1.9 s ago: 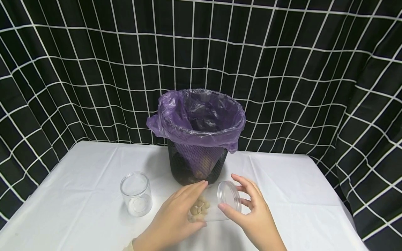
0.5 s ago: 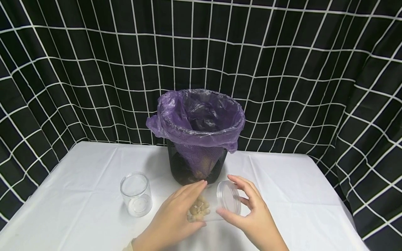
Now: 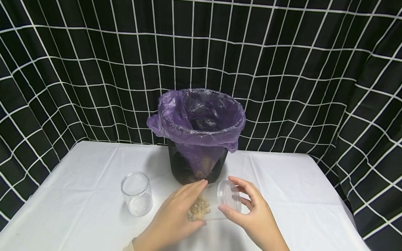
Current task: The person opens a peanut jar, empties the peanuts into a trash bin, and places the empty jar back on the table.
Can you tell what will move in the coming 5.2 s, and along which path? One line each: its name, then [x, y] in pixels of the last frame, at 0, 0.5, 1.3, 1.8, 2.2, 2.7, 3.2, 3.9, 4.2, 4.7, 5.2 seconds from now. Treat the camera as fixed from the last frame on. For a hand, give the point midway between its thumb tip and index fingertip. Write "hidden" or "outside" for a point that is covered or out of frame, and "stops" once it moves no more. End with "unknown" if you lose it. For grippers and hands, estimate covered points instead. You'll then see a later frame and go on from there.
clear plastic peanut jar: [213, 202] [213, 201] [213, 201] [212, 200] [211, 200] [209, 201] [208, 204] [209, 204] [209, 203] [200, 196] [190, 180]
left hand: [215, 195] [215, 195] [214, 195] [214, 194] [213, 194] [212, 194] [211, 196] [211, 196] [211, 195] [205, 191] [194, 179]

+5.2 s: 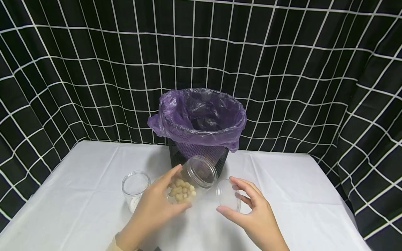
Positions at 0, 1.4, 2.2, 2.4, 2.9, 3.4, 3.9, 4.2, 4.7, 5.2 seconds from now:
clear plastic peanut jar: [191, 180] [175, 171] [174, 171] [175, 171] [177, 172] [177, 173] [177, 173] [177, 173] [166, 161] [161, 135]
clear round plastic lid: [229, 197] [214, 204] [207, 211] [207, 212] [206, 213] [204, 215] [204, 217] [204, 218] [206, 220] [206, 220]
left hand: [195, 178] [182, 170] [182, 170] [183, 170] [184, 171] [185, 171] [185, 172] [185, 171] [176, 162] [169, 142]
right hand: [230, 186] [214, 194] [211, 199] [210, 200] [210, 202] [210, 204] [209, 206] [209, 207] [230, 185] [253, 149]

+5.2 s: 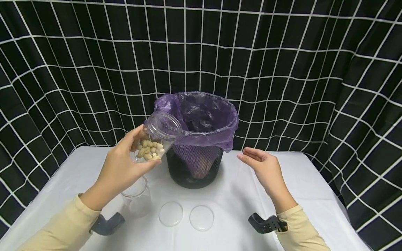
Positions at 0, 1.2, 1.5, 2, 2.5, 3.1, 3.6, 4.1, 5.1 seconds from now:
clear plastic peanut jar: [156, 137] [166, 87] [167, 83] [177, 83] [180, 90] [187, 89] [184, 80] [185, 86] [187, 99]
left hand: [164, 143] [172, 94] [173, 90] [182, 89] [184, 91] [190, 85] [189, 84] unknown
right hand: [246, 149] [242, 103] [241, 105] [237, 109] stops

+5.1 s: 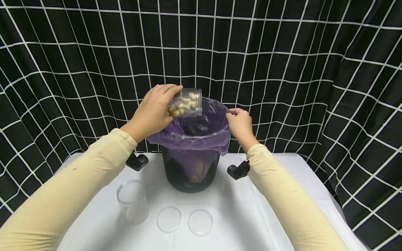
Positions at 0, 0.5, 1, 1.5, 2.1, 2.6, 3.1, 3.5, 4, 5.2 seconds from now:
clear plastic peanut jar: [182, 102] [181, 105] [180, 99] [178, 101] [177, 94] [179, 93] [178, 100] stops

